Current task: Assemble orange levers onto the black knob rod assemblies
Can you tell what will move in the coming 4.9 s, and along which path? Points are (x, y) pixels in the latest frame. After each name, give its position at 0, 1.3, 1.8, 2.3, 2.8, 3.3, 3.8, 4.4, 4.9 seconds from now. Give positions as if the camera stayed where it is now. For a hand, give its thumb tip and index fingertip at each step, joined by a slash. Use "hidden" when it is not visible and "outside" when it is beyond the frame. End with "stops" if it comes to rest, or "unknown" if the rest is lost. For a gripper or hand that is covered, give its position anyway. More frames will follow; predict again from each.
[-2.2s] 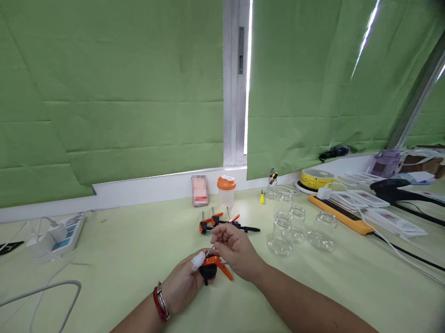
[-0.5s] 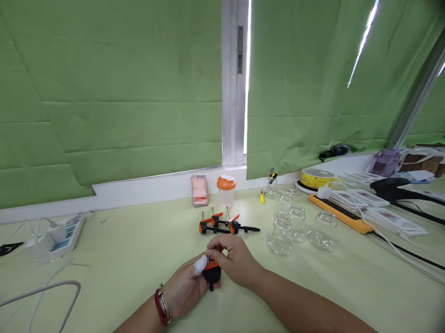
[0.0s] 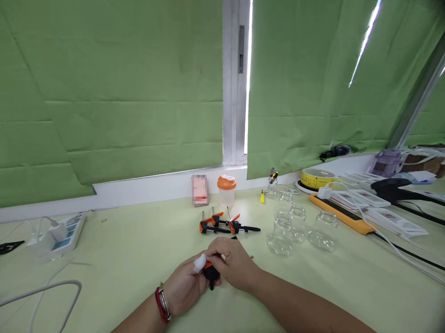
black knob assembly with orange lever: (211, 272) (210, 269) (207, 272) (205, 256) (196, 248) stops
black plastic tube: (234, 239) (234, 239) (234, 239) (234, 240) (233, 241) (226, 244) (217, 255) (214, 255) (214, 252)
left hand: (209, 252)/(219, 261) (205, 248)/(218, 248) (224, 274)/(223, 250) (215, 258)/(216, 256) (203, 247)/(203, 248) (201, 245)/(200, 246) (200, 243)/(200, 245) (203, 248)/(200, 243) (206, 255)/(201, 241)
right hand: (212, 256)/(205, 262) (210, 286)/(200, 269) (210, 276)/(203, 274) (205, 272)/(207, 255) (240, 245)/(240, 246) (230, 246)/(233, 248) (221, 257)/(223, 256) (218, 257)/(220, 257) (219, 254)/(216, 254)

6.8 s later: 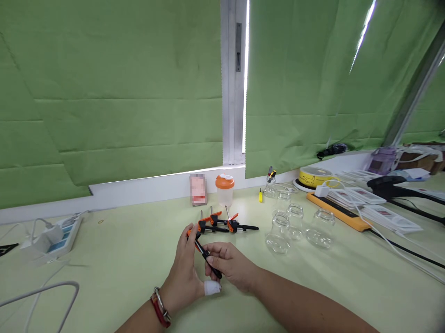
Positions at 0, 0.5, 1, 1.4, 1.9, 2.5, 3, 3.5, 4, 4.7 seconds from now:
black knob assembly with orange lever: (194, 238) (197, 239) (192, 237) (193, 256) (194, 261) (195, 262) (198, 261) (200, 246) stops
thin metal rod: hidden hidden hidden (201, 252) hidden hidden hidden (208, 245) hidden hidden
black plastic tube: (213, 267) (212, 272) (217, 263) (219, 255) (213, 261) (212, 261) (212, 264) (216, 253) (211, 259) (215, 283)
left hand: (214, 279)/(197, 226) (214, 281)/(197, 226) (197, 250)/(204, 229) (201, 254)/(202, 244) (203, 260)/(204, 263) (203, 261)/(204, 264) (205, 262)/(206, 258) (214, 266)/(199, 233) (221, 287)/(203, 233) (221, 290)/(208, 233)
right hand: (205, 259)/(198, 255) (204, 263)/(196, 262) (210, 252)/(203, 253) (215, 250)/(210, 253) (217, 263)/(212, 262) (211, 264)/(211, 264) (208, 257)/(210, 266) (211, 245)/(211, 256) (208, 246)/(208, 256) (201, 258)/(203, 256)

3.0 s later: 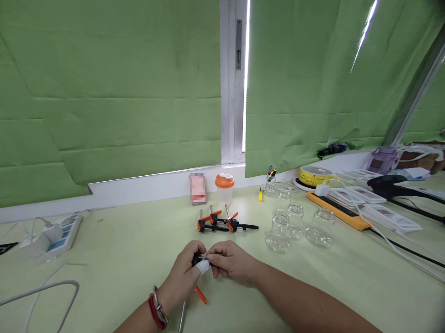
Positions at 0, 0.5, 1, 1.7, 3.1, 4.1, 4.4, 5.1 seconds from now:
black knob assembly with orange lever: (197, 260) (199, 246) (197, 244) (196, 247) (202, 251) stops
black plastic tube: (211, 264) (215, 252) (210, 259) (214, 283) (214, 288) stops
left hand: (205, 262)/(206, 258) (213, 266)/(198, 233) (220, 286)/(202, 232) (220, 290)/(207, 233) (215, 295)/(214, 238) (213, 298)/(216, 240) (229, 315)/(214, 240) (220, 299)/(214, 238)
right hand: (207, 256)/(210, 266) (211, 244)/(210, 255) (207, 246)/(207, 255) (200, 258)/(203, 256) (198, 257)/(199, 272) (198, 264)/(195, 270) (198, 263)/(196, 270) (204, 260)/(204, 268)

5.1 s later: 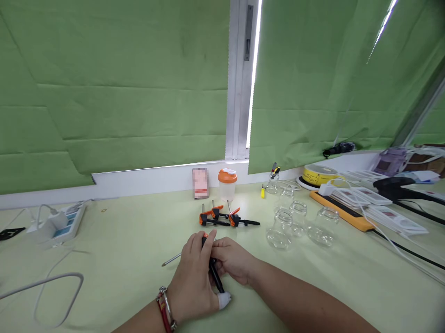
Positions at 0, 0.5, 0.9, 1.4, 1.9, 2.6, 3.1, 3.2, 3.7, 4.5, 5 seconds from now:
black knob assembly with orange lever: (204, 242) (207, 242) (209, 243) (209, 242) (205, 241) (205, 257) (205, 269) stops
black plastic tube: (217, 279) (217, 280) (218, 284) (218, 283) (215, 277) (212, 270) hidden hidden hidden hidden hidden
small metal nut: hidden hidden hidden hidden hidden (216, 240) (216, 241) (215, 241) (212, 243) (207, 259) hidden
left hand: (220, 291)/(217, 232) (219, 290)/(221, 234) (220, 295)/(223, 236) (219, 293)/(223, 235) (217, 286)/(219, 232) (220, 281)/(212, 233) (206, 253)/(213, 245) (206, 253)/(213, 246) (206, 251)/(214, 247) (207, 252)/(210, 254) (208, 252)/(211, 255)
right hand: (206, 253)/(206, 261) (207, 251)/(208, 257) (211, 256)/(213, 254) (210, 255)/(212, 255) (207, 248)/(214, 256) (221, 239)/(217, 239) (220, 242)/(217, 245) (222, 243)/(219, 245) (213, 245)/(212, 243) (207, 266)/(207, 260) (206, 267)/(207, 260)

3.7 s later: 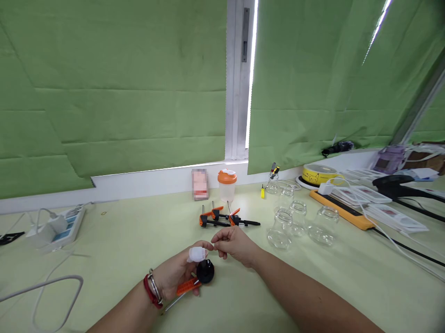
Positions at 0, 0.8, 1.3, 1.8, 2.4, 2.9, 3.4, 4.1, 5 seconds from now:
small metal nut: (213, 244) (208, 261) hidden hidden (209, 262) stops
left hand: (206, 253)/(214, 249) (207, 253)/(211, 255) (208, 254)/(212, 256) (208, 255)/(210, 257) (208, 254)/(210, 258) (207, 253)/(210, 257) stops
right hand: (214, 247)/(212, 244) (208, 268)/(207, 261) (207, 269)/(208, 262) (208, 270)/(208, 262) (209, 272)/(209, 261) (208, 276)/(212, 259) (207, 276)/(210, 261) stops

